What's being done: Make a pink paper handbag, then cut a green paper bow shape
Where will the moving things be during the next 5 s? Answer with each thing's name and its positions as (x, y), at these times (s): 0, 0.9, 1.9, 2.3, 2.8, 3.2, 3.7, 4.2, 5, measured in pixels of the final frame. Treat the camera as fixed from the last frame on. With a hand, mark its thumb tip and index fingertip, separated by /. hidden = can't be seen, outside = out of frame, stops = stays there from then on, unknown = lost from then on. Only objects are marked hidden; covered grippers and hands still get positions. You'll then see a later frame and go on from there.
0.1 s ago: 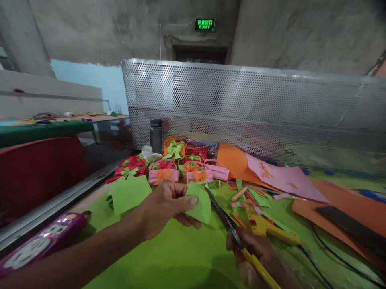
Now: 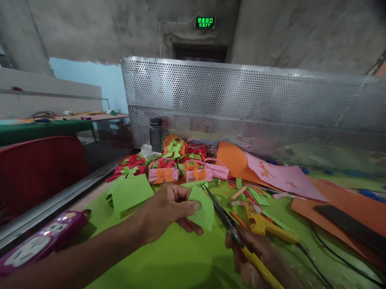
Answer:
yellow and red handled scissors: hidden (240, 243) (239, 244) (239, 244) (241, 240) (242, 236) (244, 230) (242, 231) (240, 229)
green paper bow cutout: (201, 207) (202, 212) (201, 214) (202, 216) (201, 217) (201, 212) (214, 224) stops
left hand: (204, 206)/(203, 215) (203, 211)/(204, 221) (205, 216)/(206, 225) (204, 217)/(204, 225) (203, 217)/(204, 226) (204, 211)/(204, 220) (217, 224)/(212, 238) (219, 228)/(209, 226) (215, 217)/(209, 221)

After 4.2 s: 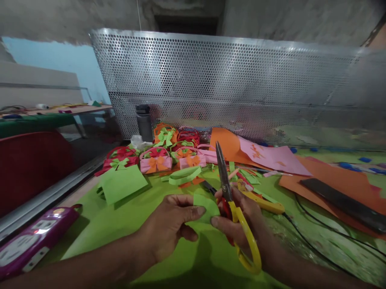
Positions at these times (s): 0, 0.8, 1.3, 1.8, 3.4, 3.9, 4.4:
yellow and red handled scissors: (232, 209) (230, 207) (228, 204) hidden (234, 220) stops
green paper bow cutout: (206, 207) (205, 206) (196, 193) stops
left hand: (210, 208)/(201, 208) (206, 199)/(201, 203) (195, 185)/(192, 191) stops
right hand: (213, 220)/(215, 202) (212, 217)/(215, 201) (216, 222)/(219, 209) unknown

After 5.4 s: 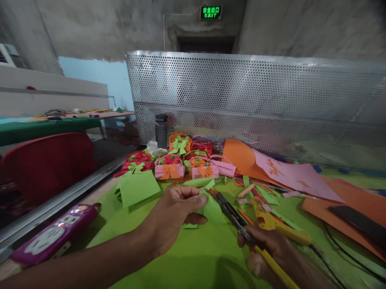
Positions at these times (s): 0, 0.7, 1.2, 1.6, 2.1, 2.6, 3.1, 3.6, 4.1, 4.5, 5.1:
yellow and red handled scissors: (252, 242) (253, 244) (242, 233) (203, 236) (201, 224) (198, 210) stops
green paper bow cutout: (212, 208) (212, 209) (208, 198) (211, 216) (203, 219) (215, 223) (219, 220) (220, 238) (224, 242) (223, 240) (212, 224)
left hand: (212, 197)/(207, 205) (212, 198)/(208, 205) (205, 185)/(205, 186) (211, 200)/(206, 204) (204, 208)/(200, 214) (202, 204)/(202, 214) (214, 227)/(210, 241) (213, 229)/(209, 242) (223, 257)/(226, 272) (219, 247)/(223, 271) (213, 232)/(216, 252)
right hand: (247, 259)/(243, 254) (243, 262)/(246, 258) (229, 241)/(236, 230) (200, 232)/(197, 229) (206, 223)/(218, 235) (219, 228)/(229, 242) (223, 225)/(232, 239) (228, 221)/(225, 229) (228, 220)/(229, 231) (224, 218)/(228, 230) (223, 218)/(227, 214)

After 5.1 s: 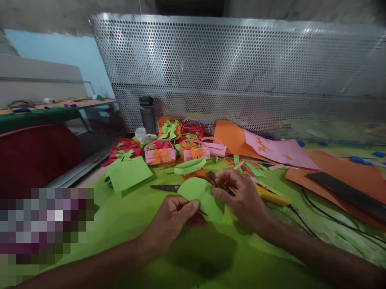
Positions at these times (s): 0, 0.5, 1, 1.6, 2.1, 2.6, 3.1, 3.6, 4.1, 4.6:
green paper bow cutout: (202, 197) (199, 199) (203, 203) (207, 204) (207, 204) (206, 203) (207, 204) (206, 205) (205, 206) (204, 207)
left hand: (203, 204)/(206, 221) (205, 210)/(200, 220) (209, 217)/(201, 213) (210, 217)/(201, 216) (209, 220)/(202, 216) (209, 219)/(205, 217) (208, 216)/(204, 215) (206, 212)/(206, 215) (207, 213)/(206, 217) (207, 212)/(210, 214)
right hand: (212, 191)/(215, 188) (202, 217)/(200, 203) (202, 214)/(207, 205) (205, 212)/(208, 204) (205, 210)/(210, 206) (210, 204)/(212, 209) (212, 200)/(213, 208) (212, 200)/(212, 206) (204, 213)/(203, 207) (205, 212)/(206, 207)

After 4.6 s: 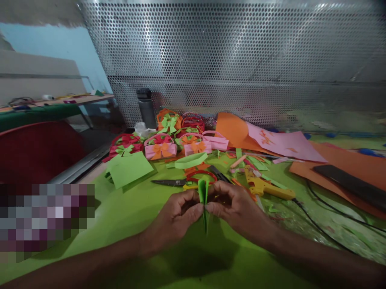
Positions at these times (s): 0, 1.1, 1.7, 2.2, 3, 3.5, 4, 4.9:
left hand: (208, 207)/(211, 208) (207, 205)/(207, 212) (208, 206)/(212, 205) (208, 207)/(211, 207) (208, 206)/(210, 207) (202, 193)/(202, 198) stops
right hand: (206, 206)/(207, 202) (206, 215)/(206, 201) (207, 213)/(205, 203) (212, 205)/(210, 216) (212, 204)/(209, 212) (203, 241)/(201, 199) (205, 224)/(205, 206) (214, 188)/(213, 195)

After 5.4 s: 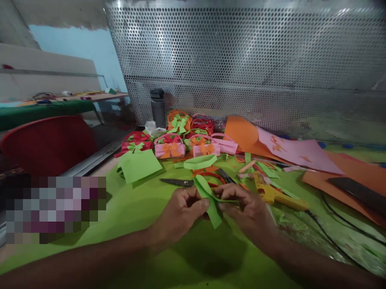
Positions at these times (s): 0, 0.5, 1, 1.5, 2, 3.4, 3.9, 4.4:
green paper bow cutout: (209, 198) (221, 181) (216, 202) (216, 204) (216, 204) (204, 181) (186, 159) (186, 159)
left hand: (212, 199)/(216, 202) (210, 198)/(210, 202) (215, 199)/(216, 190) (215, 201)/(218, 198) (216, 206)/(219, 197) (206, 188)/(202, 183) (188, 164)/(184, 165) (189, 160)/(186, 158)
right hand: (220, 204)/(224, 203) (237, 175)/(235, 174) (230, 189)/(231, 189) (224, 193)/(227, 186) (220, 202)/(211, 190) (231, 177)/(234, 187) (228, 178)/(225, 182) unknown

